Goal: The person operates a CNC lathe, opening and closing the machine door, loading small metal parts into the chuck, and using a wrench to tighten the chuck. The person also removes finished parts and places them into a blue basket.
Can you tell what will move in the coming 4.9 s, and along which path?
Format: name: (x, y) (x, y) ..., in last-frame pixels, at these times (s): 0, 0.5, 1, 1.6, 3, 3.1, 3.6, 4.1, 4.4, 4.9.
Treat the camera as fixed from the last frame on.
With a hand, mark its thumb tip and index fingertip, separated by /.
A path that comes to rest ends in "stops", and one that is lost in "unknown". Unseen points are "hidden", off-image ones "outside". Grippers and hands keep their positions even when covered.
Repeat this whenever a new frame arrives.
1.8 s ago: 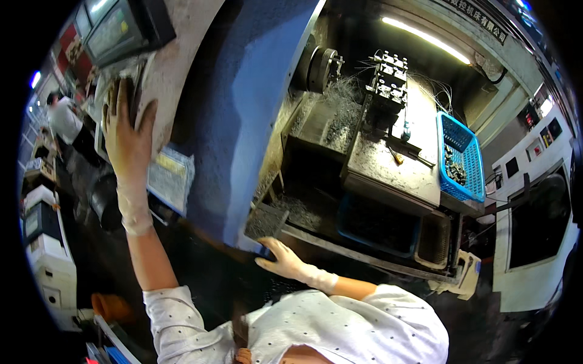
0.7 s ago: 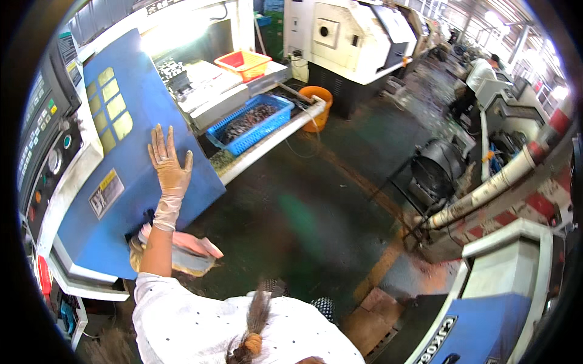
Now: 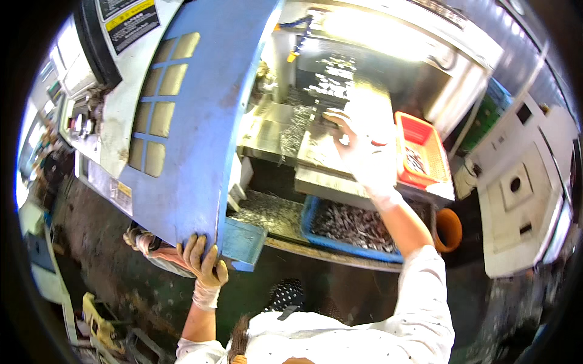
small machined metal part: hidden (269, 81) (273, 97) (280, 118) hidden hidden hidden hidden hidden hidden
air blow gun with hose: hidden hidden hidden hidden (350, 173) (298, 125) (282, 113) (259, 112) (265, 120) (310, 148)
left hand: (219, 260)/(213, 247) (229, 278)/(214, 271) (228, 277)/(212, 269) (224, 281)/(207, 273) (210, 254)/(191, 249) (213, 252)/(194, 247) (225, 254)/(208, 250) (217, 254)/(202, 251) (213, 257)/(198, 253) (207, 252)/(190, 248)
right hand: (335, 138)/(334, 120) (265, 97)/(265, 88) (270, 98)/(273, 94) (286, 122)/(285, 116) (354, 189)/(347, 178) (298, 142)/(294, 141) (263, 119)/(264, 120) (251, 116)/(250, 119) (252, 119)/(249, 123) (322, 131)/(315, 132)

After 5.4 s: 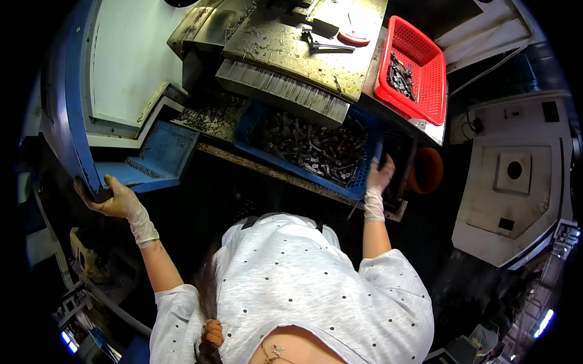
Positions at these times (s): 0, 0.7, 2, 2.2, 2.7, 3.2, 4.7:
small metal rod blank: hidden (281, 162) outside outside hidden hidden hidden
left hand: (105, 174)/(79, 183) (106, 178)/(79, 188) (124, 189)/(103, 196) (124, 189)/(103, 195) (137, 188)/(108, 193) unknown
right hand: (372, 158)/(380, 159) (294, 161)/(294, 163) outside outside outside outside (211, 179)/(204, 162)

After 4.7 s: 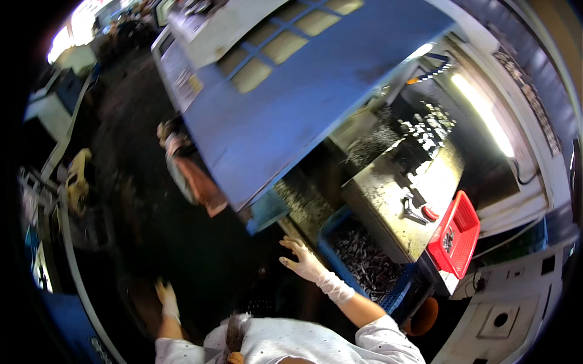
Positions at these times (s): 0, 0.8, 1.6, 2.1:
left hand: (164, 280)/(155, 275) (118, 221)/(118, 221) (114, 203)/(116, 209) (134, 47)/(132, 42)
right hand: (285, 256)/(286, 239) (233, 176)/(234, 179) (172, 100)/(177, 99) (171, 55)/(175, 52)

